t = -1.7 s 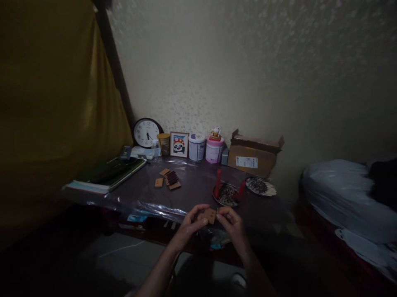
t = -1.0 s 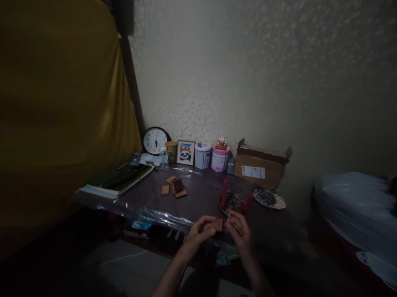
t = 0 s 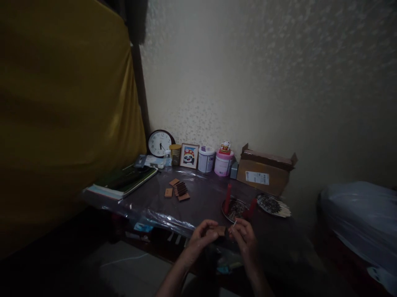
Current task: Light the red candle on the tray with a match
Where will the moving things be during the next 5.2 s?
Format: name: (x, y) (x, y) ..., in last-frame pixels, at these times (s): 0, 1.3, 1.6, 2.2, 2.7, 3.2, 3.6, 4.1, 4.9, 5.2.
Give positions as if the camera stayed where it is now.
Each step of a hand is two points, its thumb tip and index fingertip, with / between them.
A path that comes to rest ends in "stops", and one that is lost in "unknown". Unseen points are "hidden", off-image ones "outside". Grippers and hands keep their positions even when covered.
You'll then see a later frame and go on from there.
left hand: (216, 234)/(217, 226) (216, 238)/(218, 231) (219, 241)/(220, 232) (220, 243)/(220, 232) (219, 241)/(219, 231) (218, 237)/(219, 231) (218, 235)/(219, 230) (219, 234)/(219, 230) (219, 233)/(219, 229) (219, 230)/(219, 227)
right hand: (232, 227)/(235, 222) (231, 227)/(235, 219) (233, 227)/(237, 220) (237, 228)/(241, 219) (238, 228)/(241, 223) (240, 227)/(239, 226) (239, 228)/(238, 229) (239, 227)/(239, 227) (236, 228)/(233, 229) (234, 229)/(231, 228)

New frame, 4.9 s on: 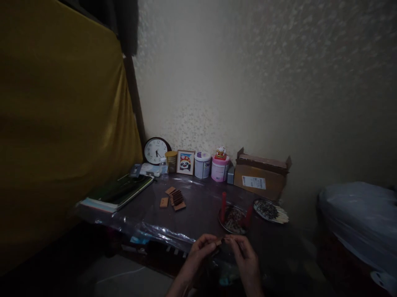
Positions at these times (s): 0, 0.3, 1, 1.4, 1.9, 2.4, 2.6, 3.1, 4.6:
small brown matchbox: (219, 242) (218, 239) (209, 228) (212, 228) (214, 228) (215, 230) (216, 230) (215, 230) (212, 232)
left hand: (214, 245)/(214, 240) (213, 242)/(214, 238) (205, 230)/(207, 229) (208, 230)/(209, 229) (210, 231)/(210, 230) (211, 234)/(211, 230) (213, 235)/(212, 230) (213, 236)/(211, 230) (208, 235)/(209, 231)
right hand: (231, 240)/(229, 240) (229, 240)/(226, 239) (219, 231)/(216, 229) (227, 231)/(223, 229) (230, 237)/(227, 232) (232, 229)/(229, 230) (229, 231)/(227, 233) (227, 232)/(223, 229) (234, 233)/(230, 230)

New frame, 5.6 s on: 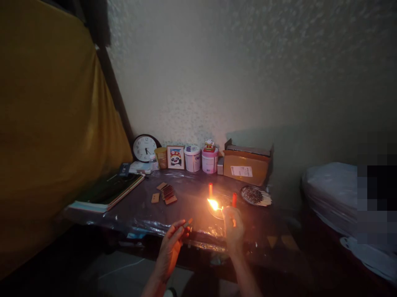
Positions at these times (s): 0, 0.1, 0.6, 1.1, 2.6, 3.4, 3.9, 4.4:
wooden matchstick: (219, 209) (221, 208) (219, 208) (219, 208) (219, 192) (221, 184) (219, 180) (215, 182)
right hand: (226, 212)/(223, 213) (226, 212)/(224, 213) (225, 210)/(224, 211) (225, 210)/(224, 210) (225, 196)/(226, 196) (226, 186)/(227, 188) (224, 182)/(224, 184) (220, 183)/(220, 186)

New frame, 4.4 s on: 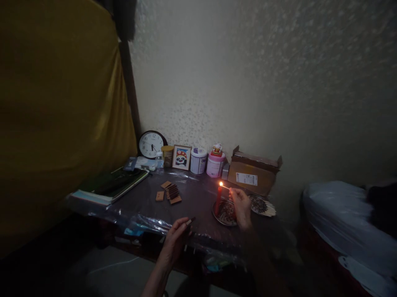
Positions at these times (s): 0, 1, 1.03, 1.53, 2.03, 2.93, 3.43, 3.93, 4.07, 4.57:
wooden matchstick: (225, 187) (223, 188) (223, 188) (224, 188) (225, 189) (276, 202) (314, 213) (292, 210) (283, 215) (248, 234)

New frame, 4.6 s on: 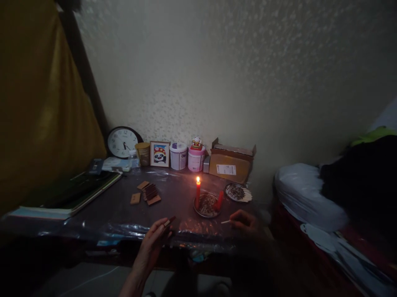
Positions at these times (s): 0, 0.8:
small brown matchbox: (171, 220) (180, 227)
wooden matchstick: (226, 222) (248, 191)
left hand: (164, 225)/(166, 221) (172, 229)/(175, 224)
right hand: (231, 221)/(232, 221) (253, 189)/(253, 190)

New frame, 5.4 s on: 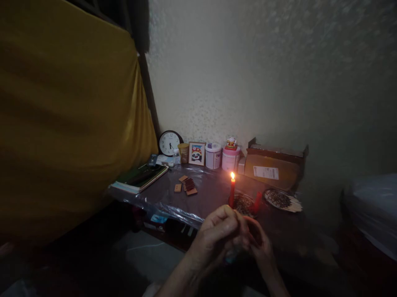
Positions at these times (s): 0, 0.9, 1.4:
left hand: (231, 223)/(236, 231) (214, 214)/(220, 219) (220, 220)/(217, 231)

